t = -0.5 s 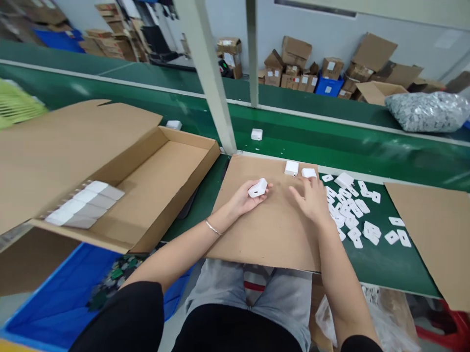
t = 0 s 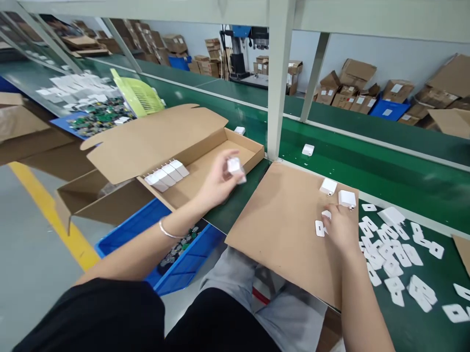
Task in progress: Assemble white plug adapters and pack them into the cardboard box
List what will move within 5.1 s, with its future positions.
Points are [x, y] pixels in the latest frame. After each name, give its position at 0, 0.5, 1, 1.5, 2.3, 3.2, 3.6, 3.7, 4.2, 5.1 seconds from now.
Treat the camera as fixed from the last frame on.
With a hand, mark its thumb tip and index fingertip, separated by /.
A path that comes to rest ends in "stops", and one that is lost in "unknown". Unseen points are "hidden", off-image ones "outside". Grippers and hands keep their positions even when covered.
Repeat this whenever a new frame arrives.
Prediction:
white plug adapter: [236, 169] [208, 168] [188, 167] stops
white plug adapter: [308, 150] [308, 150] [308, 150] [349, 166] [342, 195] [318, 187] [318, 193] [319, 192] [322, 187] [325, 191]
white slotted adapter cover: [326, 214] [309, 211] [309, 211] [304, 213] [319, 208] [322, 206] [317, 202] [316, 202] [314, 200] [314, 205]
right hand: [327, 214]/[324, 209] [310, 213]/[306, 211] [310, 213]/[305, 210] [299, 216]/[305, 212] [320, 212]/[316, 203] [320, 209]/[320, 203] [318, 206]/[318, 202] [317, 207]/[315, 203] [315, 207]/[314, 203] [324, 201]/[312, 204]

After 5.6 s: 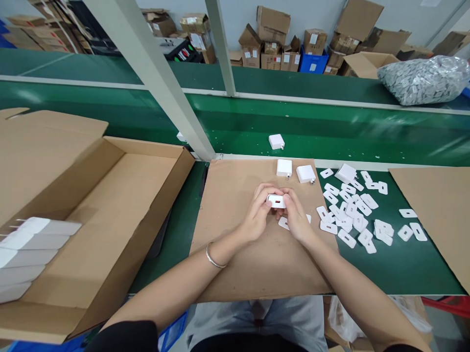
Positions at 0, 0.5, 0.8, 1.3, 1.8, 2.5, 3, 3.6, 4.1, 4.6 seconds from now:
white plug adapter: [276, 201] [275, 203] [272, 203] [275, 199] [277, 202] [277, 203] [275, 195] [248, 164] [77, 193] [74, 201]
white slotted adapter cover: [308, 218] [308, 218] [308, 218] hidden hidden hidden hidden [283, 202] stops
left hand: [270, 199]/[281, 196] [270, 199]/[280, 198] [264, 190]/[277, 197] [276, 196]/[278, 191] [274, 195]/[280, 194] [275, 202]/[277, 197] [268, 191]/[271, 185] [235, 161]/[243, 145] [81, 196]/[71, 188] unknown
right hand: [284, 192]/[276, 195] [283, 195]/[275, 194] [282, 195]/[274, 194] [287, 190]/[278, 194] [284, 194]/[278, 197] [285, 194]/[280, 198] [274, 205]/[278, 188] [283, 204]/[289, 200] [281, 200]/[286, 201] [283, 201]/[284, 199]

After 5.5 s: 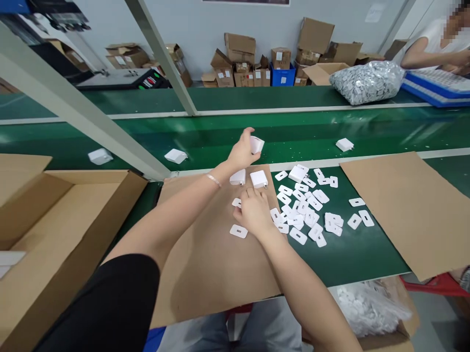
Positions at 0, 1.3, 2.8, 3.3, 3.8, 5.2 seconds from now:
white plug adapter: [256, 146] [188, 203] [192, 204] [196, 205] [202, 206] outside
white slotted adapter cover: [239, 231] [239, 231] [239, 231] [239, 231] [239, 231] [243, 220]
white slotted adapter cover: [237, 202] [215, 202] [213, 205] [213, 206] [216, 208] hidden
left hand: [257, 155]/[254, 133] [218, 207]/[216, 193] [195, 197]/[221, 193] [202, 201]/[219, 198] [201, 199]/[221, 199] [35, 208]/[39, 198]
right hand: [240, 205]/[241, 197] [213, 208]/[214, 197] [210, 200]/[224, 203] [214, 201]/[229, 209] [211, 204]/[231, 212] [239, 219]/[248, 214]

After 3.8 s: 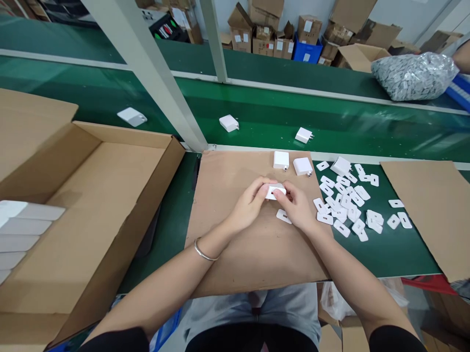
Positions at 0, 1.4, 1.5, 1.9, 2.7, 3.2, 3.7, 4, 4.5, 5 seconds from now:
white plug adapter: [275, 192] [84, 159] [64, 175] [52, 197] [45, 197] stops
white plug adapter: [228, 123] [228, 123] [228, 123] [228, 123] [228, 123] [321, 134] [282, 158] [275, 188] [272, 188] [281, 188]
white slotted adapter cover: [283, 216] [290, 208] [290, 207] [290, 210] [276, 193] [273, 194] [287, 183] [294, 183] [284, 189] [276, 190]
left hand: [268, 184]/[277, 185] [99, 168]/[98, 156] [76, 175]/[72, 166] [66, 189]/[50, 189] [276, 145]/[277, 131] [312, 139]/[308, 130] [275, 159]/[273, 149] [277, 195]/[268, 176] [274, 194]/[271, 180] [272, 192]/[279, 179]
right hand: [273, 189]/[286, 200] [284, 207]/[295, 203] [286, 206]/[295, 202] [293, 215]/[296, 203] [280, 197]/[282, 189] [280, 196]/[279, 191] [287, 187]/[287, 180] [292, 187]/[294, 184] [282, 194]/[285, 188] [278, 194]/[276, 187]

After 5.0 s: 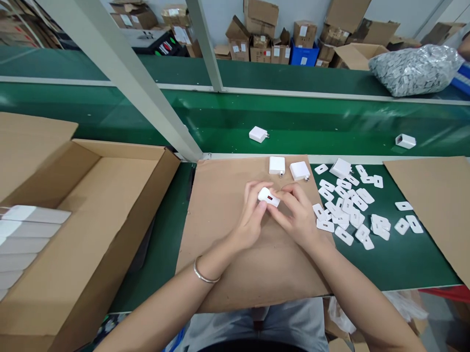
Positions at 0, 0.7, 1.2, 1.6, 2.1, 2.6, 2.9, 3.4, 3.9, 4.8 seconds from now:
white plug adapter: [268, 198] [270, 196] [272, 198] [267, 191] [189, 174] [56, 204] [53, 203] [48, 202] stops
white plug adapter: [277, 165] [277, 165] [277, 165] [277, 165] [277, 165] [277, 165] [277, 165] [282, 162] [260, 195] [265, 193]
white slotted adapter cover: hidden hidden hidden hidden [292, 203] [286, 203] [285, 203] [294, 190] [292, 192] [270, 194]
left hand: [263, 201]/[271, 186] [259, 194]/[273, 189] [267, 195]/[273, 193] [265, 190]/[265, 174] [163, 177]/[159, 148] [66, 193]/[48, 192] [73, 174]/[55, 168] [288, 165]/[278, 158] [271, 200]/[261, 185] [268, 202]/[266, 187]
right hand: [270, 202]/[268, 195] [275, 192]/[280, 207] [271, 194]/[283, 208] [264, 202]/[273, 191] [290, 201]/[297, 203] [285, 202]/[290, 202] [286, 204]/[289, 202] [295, 191]/[296, 187] [294, 196]/[293, 191] [272, 200]/[271, 191]

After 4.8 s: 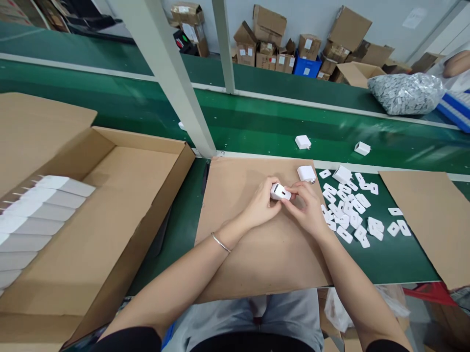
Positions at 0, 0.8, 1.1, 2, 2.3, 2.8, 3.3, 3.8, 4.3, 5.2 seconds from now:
white plug adapter: [278, 192] [269, 184] [267, 181] [275, 186] [276, 188] [273, 190] [273, 191] [277, 184] [83, 165] [74, 184]
white plug adapter: [303, 142] [318, 143] [296, 147] [282, 173] stops
white slotted adapter cover: [283, 193] [271, 184] [270, 180] [275, 185] [276, 188] [271, 193] hidden hidden hidden hidden
white slotted adapter cover: hidden hidden hidden hidden hidden hidden hidden hidden [293, 181] [308, 175]
left hand: [279, 201]/[279, 187] [265, 177]/[270, 184] [262, 174]/[268, 181] [271, 181]/[279, 180] [276, 183]/[282, 184] [261, 173]/[278, 175] [268, 180]/[274, 173] [286, 178]/[279, 158] [101, 162]/[95, 154] [287, 168]/[273, 167]
right hand: [285, 198]/[284, 191] [315, 145]/[326, 142] [293, 158]/[297, 150] [285, 181]/[284, 192] [282, 181]/[282, 193] [279, 186]/[274, 189] [328, 191]/[329, 182] [328, 185]/[326, 180] [293, 183]/[288, 180] [305, 173]/[305, 174]

